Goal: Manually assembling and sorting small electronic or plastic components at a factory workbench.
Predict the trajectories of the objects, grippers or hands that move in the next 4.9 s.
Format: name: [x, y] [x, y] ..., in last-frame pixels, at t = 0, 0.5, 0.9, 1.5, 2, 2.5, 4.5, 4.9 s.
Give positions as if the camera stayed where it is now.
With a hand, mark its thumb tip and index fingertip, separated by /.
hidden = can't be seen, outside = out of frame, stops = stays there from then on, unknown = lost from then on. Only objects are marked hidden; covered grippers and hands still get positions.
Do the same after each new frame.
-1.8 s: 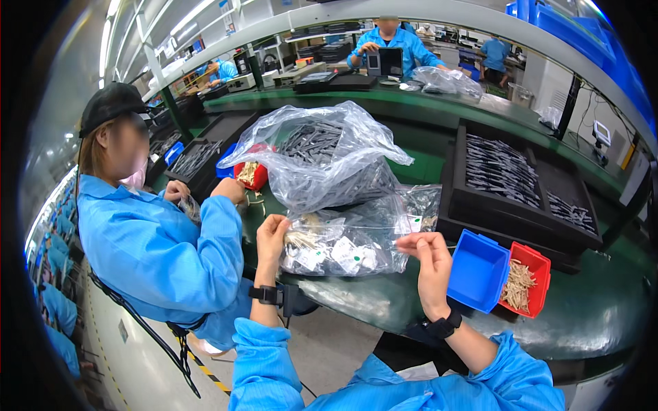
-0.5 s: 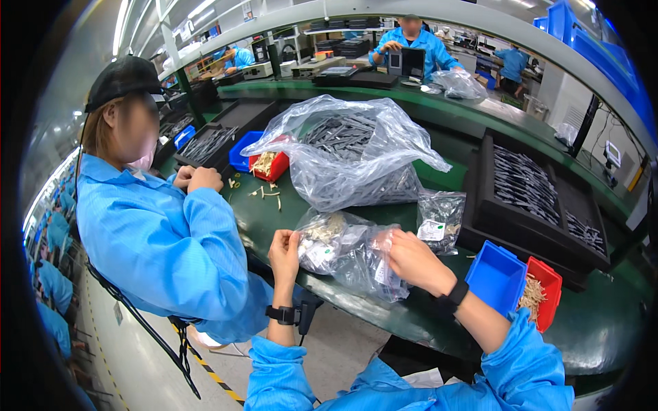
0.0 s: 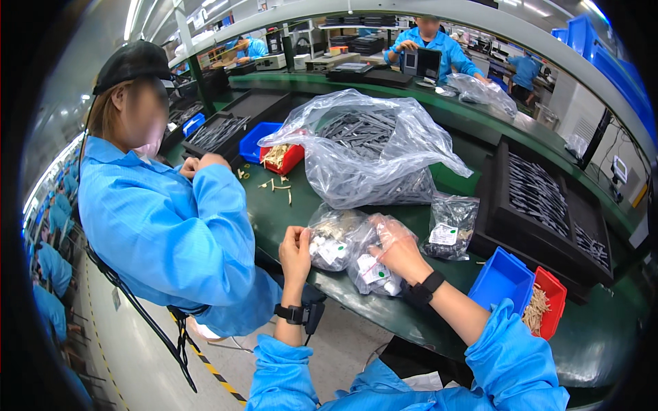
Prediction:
small labelled bag of black parts: [450, 226] [450, 226] [450, 226] [450, 226] [450, 226] [450, 226] [450, 226] [443, 239]
left hand: [306, 229]/[305, 234] [303, 230]/[303, 233] [303, 229]/[303, 234] [303, 229]/[302, 231] [320, 246]/[308, 225] [311, 239]/[301, 228] [320, 232]/[310, 216] [422, 320]/[413, 286]
right hand: [370, 244]/[371, 224] [401, 222]/[400, 229] [394, 239]/[394, 222] [365, 262]/[350, 238] [359, 250]/[349, 245] [378, 219]/[375, 221] [372, 243]/[366, 202] [435, 218]/[429, 221]

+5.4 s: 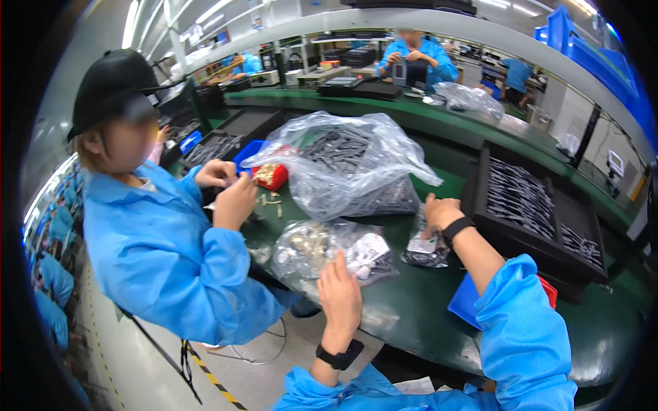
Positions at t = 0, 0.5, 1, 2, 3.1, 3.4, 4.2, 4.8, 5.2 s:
clear zip bag of component packets: [331, 253] [332, 253] [333, 251] [331, 230] [329, 234] [338, 243] stops
small labelled bag of black parts: [427, 238] [410, 223] [374, 244] hidden hidden hidden hidden hidden hidden
blue plastic bin: [466, 302] [466, 302] [466, 302] [466, 302] [466, 302] [466, 302] [506, 323] [527, 337] [522, 337]
red plastic bin: [548, 293] [548, 293] [548, 293] [548, 293] [548, 293] [548, 293] [529, 343] outside [509, 402]
left hand: [353, 277]/[338, 252] [367, 269]/[361, 261] [370, 259]/[367, 259] [273, 168]/[286, 169] [344, 270]/[296, 247] [358, 281]/[333, 263] [438, 306]/[448, 286] [475, 321]/[483, 307] [447, 281]/[452, 266]
right hand: [425, 240]/[433, 197] [414, 220]/[415, 215] [381, 240]/[376, 237] [344, 243]/[359, 235] [597, 235]/[572, 190] unknown

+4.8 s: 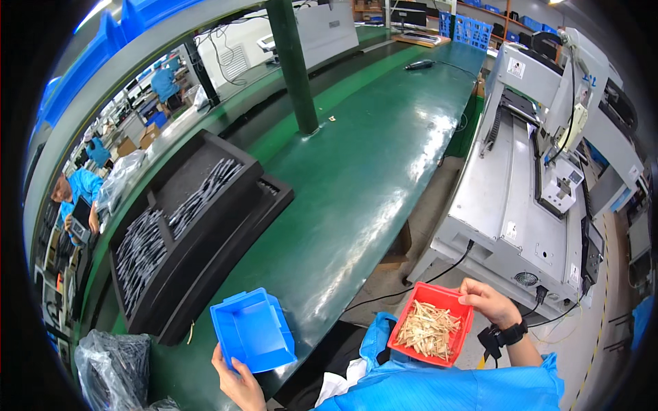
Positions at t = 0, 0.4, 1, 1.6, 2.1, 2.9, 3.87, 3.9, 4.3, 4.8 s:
red plastic bin: [432, 325] [401, 276] hidden hidden hidden hidden [447, 266] [452, 266] [352, 278] [262, 317]
left hand: [233, 360]/[222, 346] [200, 360]/[187, 352] [195, 337]/[189, 334] [199, 353]/[196, 336] [186, 347]/[186, 344] [184, 353]/[181, 351] [180, 363]/[180, 365] [181, 363]/[180, 365] [202, 358]/[202, 358] [202, 336]/[200, 337]
right hand: [458, 300]/[465, 301] [417, 272]/[417, 271] [402, 236]/[411, 238] [391, 219]/[395, 209] [373, 227]/[373, 215] [386, 250]/[385, 240] [461, 256]/[452, 248] [470, 251]/[460, 244] [344, 242]/[356, 235] [246, 269]/[240, 252]

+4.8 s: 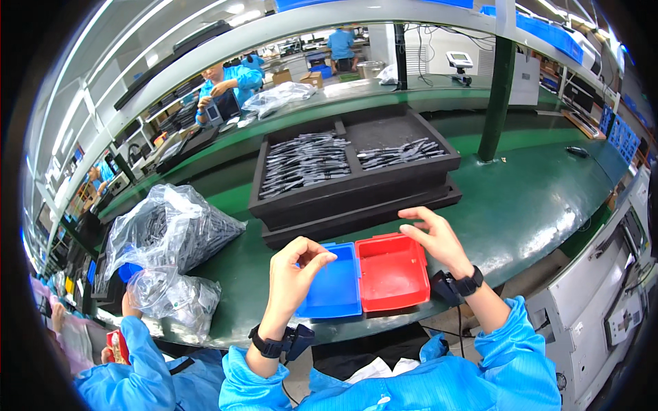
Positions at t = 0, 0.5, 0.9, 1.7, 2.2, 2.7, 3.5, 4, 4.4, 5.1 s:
blue plastic bin: [332, 282] [332, 282] [332, 282] [302, 283] [290, 285] [287, 287] stops
red plastic bin: [393, 272] [394, 271] [392, 273] [369, 270] [346, 272] stops
thin beige plastic strip: hidden [373, 264] [364, 279] [364, 279] [364, 279] [326, 282] [406, 261] [385, 290] [419, 316] [457, 342]
red bin with beige scraps and white paper: [118, 346] [118, 346] [118, 346] [118, 346] [118, 346] [118, 346] [118, 346] [118, 346] [118, 346] [153, 399]
left hand: [329, 256]/[326, 255] [359, 267]/[354, 263] [293, 282]/[279, 270] [283, 289]/[271, 278] [270, 295]/[262, 286] [266, 297]/[259, 288] [343, 284]/[343, 275] [356, 285]/[357, 282] [381, 294]/[376, 287] [301, 348]/[299, 344]
right hand: [404, 229]/[402, 214] [426, 265]/[425, 252] [422, 277]/[431, 251] [393, 270]/[394, 250] [358, 284]/[350, 264] [329, 277]/[330, 274] [433, 255]/[430, 261] [415, 270]/[416, 277] [406, 300]/[410, 300] [456, 344]/[458, 340]

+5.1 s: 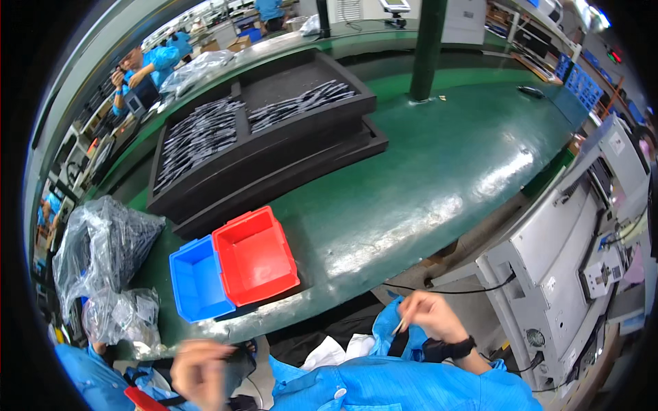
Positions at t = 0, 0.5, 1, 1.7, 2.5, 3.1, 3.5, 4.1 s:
red bin with beige scraps and white paper: outside outside outside [132, 377] [131, 361] stops
left hand: [220, 356]/[218, 352] [169, 402]/[150, 406] outside [153, 372]/[153, 377] [150, 356]/[149, 362] [151, 356]/[151, 362] [149, 355]/[149, 362] [148, 352]/[145, 358]
right hand: [406, 318]/[408, 314] [375, 241]/[380, 233] [384, 306]/[384, 302] [299, 362]/[288, 352] [299, 360]/[291, 350] [298, 363]/[291, 354] [298, 365]/[290, 351] [300, 358]/[290, 349]

